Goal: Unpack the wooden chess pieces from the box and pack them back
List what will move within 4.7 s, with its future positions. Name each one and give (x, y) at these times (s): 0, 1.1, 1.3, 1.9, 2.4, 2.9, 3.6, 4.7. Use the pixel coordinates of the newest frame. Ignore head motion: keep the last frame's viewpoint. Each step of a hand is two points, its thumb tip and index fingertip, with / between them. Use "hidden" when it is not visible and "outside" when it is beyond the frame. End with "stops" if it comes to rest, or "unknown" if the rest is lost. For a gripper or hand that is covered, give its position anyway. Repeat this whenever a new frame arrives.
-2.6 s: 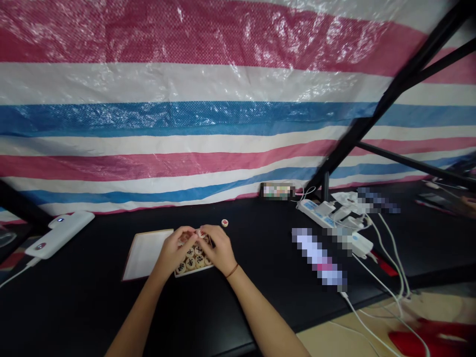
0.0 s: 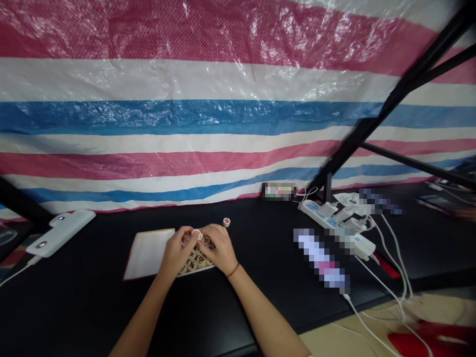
round wooden chess piece with red character: (199, 236) (232, 220) (235, 220) (233, 221) (234, 222) hidden hidden hidden
round wooden chess piece with red character: (195, 233) (183, 226) (183, 227) (189, 230) (207, 235) (234, 219) stops
left hand: (196, 233)/(195, 234) (187, 230)/(182, 221) (188, 230)/(183, 221) (193, 234)/(190, 224) (202, 241)/(206, 230) (194, 238)/(197, 234) (190, 235)/(191, 234) (204, 233)/(204, 231)
right hand: (201, 241)/(198, 233) (233, 221)/(233, 220) (236, 222)/(236, 220) (235, 223)/(234, 223) (209, 236)/(207, 229) (235, 223)/(233, 220) (236, 222)/(235, 218) (206, 238)/(204, 230)

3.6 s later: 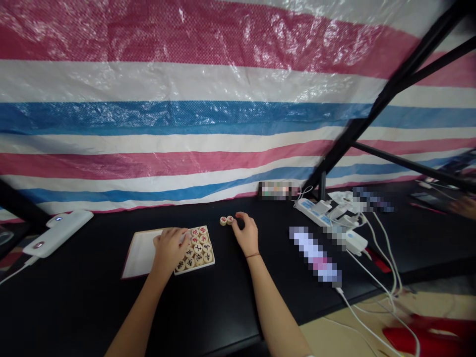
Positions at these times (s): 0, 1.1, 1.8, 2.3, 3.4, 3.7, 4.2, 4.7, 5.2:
round wooden chess piece with red character: hidden (205, 232) (238, 220) (236, 220) hidden hidden hidden hidden hidden
round wooden chess piece with red character: hidden (201, 229) (191, 226) (203, 233) (236, 218) stops
left hand: (188, 234)/(189, 233) (202, 231)/(201, 229) (194, 231)/(190, 221) (200, 237)/(203, 229) (194, 236)/(197, 226) (194, 236)/(198, 227) (188, 233)/(191, 231) (202, 230)/(198, 236) (206, 229)/(204, 229)
right hand: (233, 220)/(232, 216) (204, 236)/(202, 228) (238, 219)/(238, 220) (206, 236)/(206, 232) (237, 222)/(237, 218) (237, 221)/(236, 218) (227, 224)/(223, 222) (212, 232)/(207, 232) (208, 235)/(206, 226)

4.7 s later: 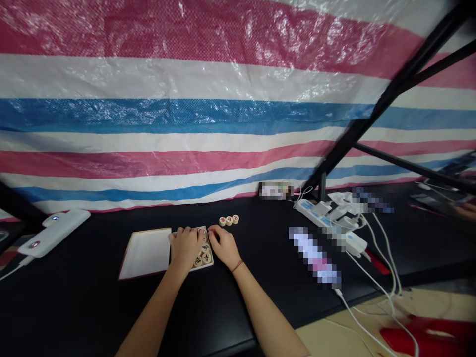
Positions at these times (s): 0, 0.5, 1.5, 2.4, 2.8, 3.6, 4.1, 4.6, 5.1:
round wooden chess piece with red character: hidden (206, 231) (243, 220) hidden hidden hidden hidden hidden hidden
round wooden chess piece with red character: hidden (205, 227) (198, 227) (244, 219) stops
left hand: (201, 231)/(197, 237) (205, 230)/(203, 230) (201, 232)/(199, 223) (194, 231)/(196, 223) (190, 230)/(194, 226) (179, 233)/(184, 234) (182, 237)/(181, 245) (179, 243)/(183, 245) (183, 240)/(186, 236)
right hand: (211, 233)/(206, 233) (207, 236)/(205, 227) (243, 220)/(241, 220) (245, 220)/(244, 215) (244, 222)/(242, 218) (219, 226)/(212, 225) (208, 231)/(209, 243) (209, 231)/(210, 243) (210, 231)/(207, 234)

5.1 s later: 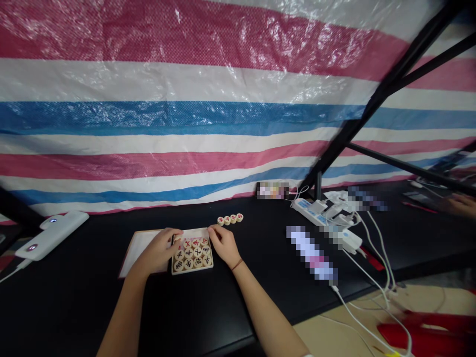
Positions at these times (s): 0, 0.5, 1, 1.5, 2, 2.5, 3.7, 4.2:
round wooden chess piece with red character: hidden (206, 231) (222, 230) hidden hidden hidden hidden hidden
round wooden chess piece with red character: hidden (191, 229) (191, 229) (220, 228) stops
left hand: (182, 240)/(185, 236) (195, 229)/(192, 224) (195, 233)/(192, 224) (200, 238)/(200, 226) (187, 231)/(190, 227) (186, 233)/(189, 230) (187, 240)/(187, 245) (194, 233)/(195, 232)
right hand: (209, 231)/(205, 233) (207, 235)/(206, 227) (222, 230)/(221, 231) (220, 230)/(220, 224) (224, 232)/(222, 229) (224, 232)/(223, 231) (212, 239)/(205, 238) (208, 241)/(205, 232)

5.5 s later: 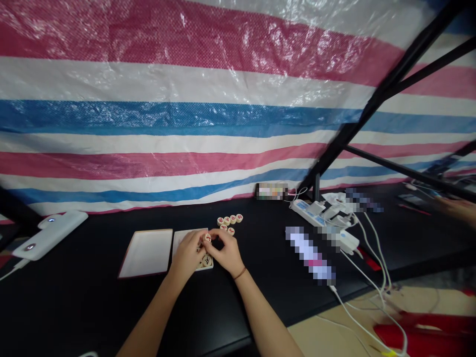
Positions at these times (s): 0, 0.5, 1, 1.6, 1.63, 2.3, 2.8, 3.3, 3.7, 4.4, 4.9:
round wooden chess piece with red character: (207, 238) (231, 230) stops
round wooden chess piece with red character: hidden hidden hidden hidden hidden hidden (206, 239) (245, 227) (238, 229) hidden hidden
round wooden chess piece with red character: hidden hidden hidden hidden hidden hidden hidden (189, 229) (197, 232) (240, 225) (236, 226)
left hand: (205, 242)/(209, 235) (191, 234)/(195, 228) (191, 234)/(194, 230) (190, 234)/(194, 231) (190, 234)/(194, 231) (197, 239)/(196, 243) (203, 235)/(203, 234) (194, 232)/(192, 222) (200, 236)/(199, 227) (203, 238)/(204, 231) (200, 240)/(201, 243)
right hand: (208, 241)/(208, 236) (233, 232)/(232, 230) (232, 232)/(230, 229) (232, 232)/(231, 227) (232, 232)/(231, 226) (209, 238)/(203, 238) (204, 244)/(202, 235) (245, 229)/(245, 226) (238, 229)/(236, 228) stops

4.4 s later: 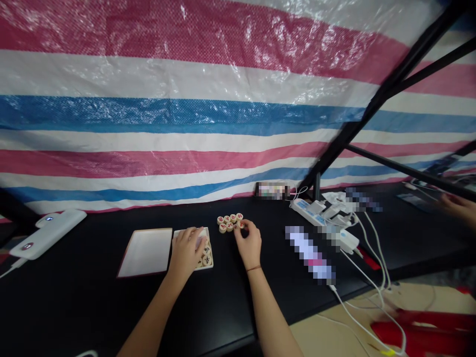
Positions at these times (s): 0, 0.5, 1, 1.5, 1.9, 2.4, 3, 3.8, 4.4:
round wooden chess piece with red character: hidden hidden hidden hidden (215, 229) (242, 227) hidden hidden hidden
round wooden chess piece with red character: hidden hidden hidden hidden (203, 232) (201, 231) (244, 221) stops
left hand: (203, 238)/(204, 230) (199, 239)/(200, 243) (199, 238)/(199, 246) (204, 238)/(202, 243) (203, 233)/(202, 232) (201, 234)/(203, 226) (207, 239)/(209, 229) (201, 238)/(207, 234) (199, 237)/(204, 235)
right hand: (236, 227)/(238, 223) (238, 230)/(236, 225) (237, 229)/(236, 223) (211, 238)/(205, 237) (221, 233)/(219, 227) (238, 226)/(239, 222) (242, 223)/(242, 218) (244, 228)/(244, 225) (243, 227)/(244, 225)

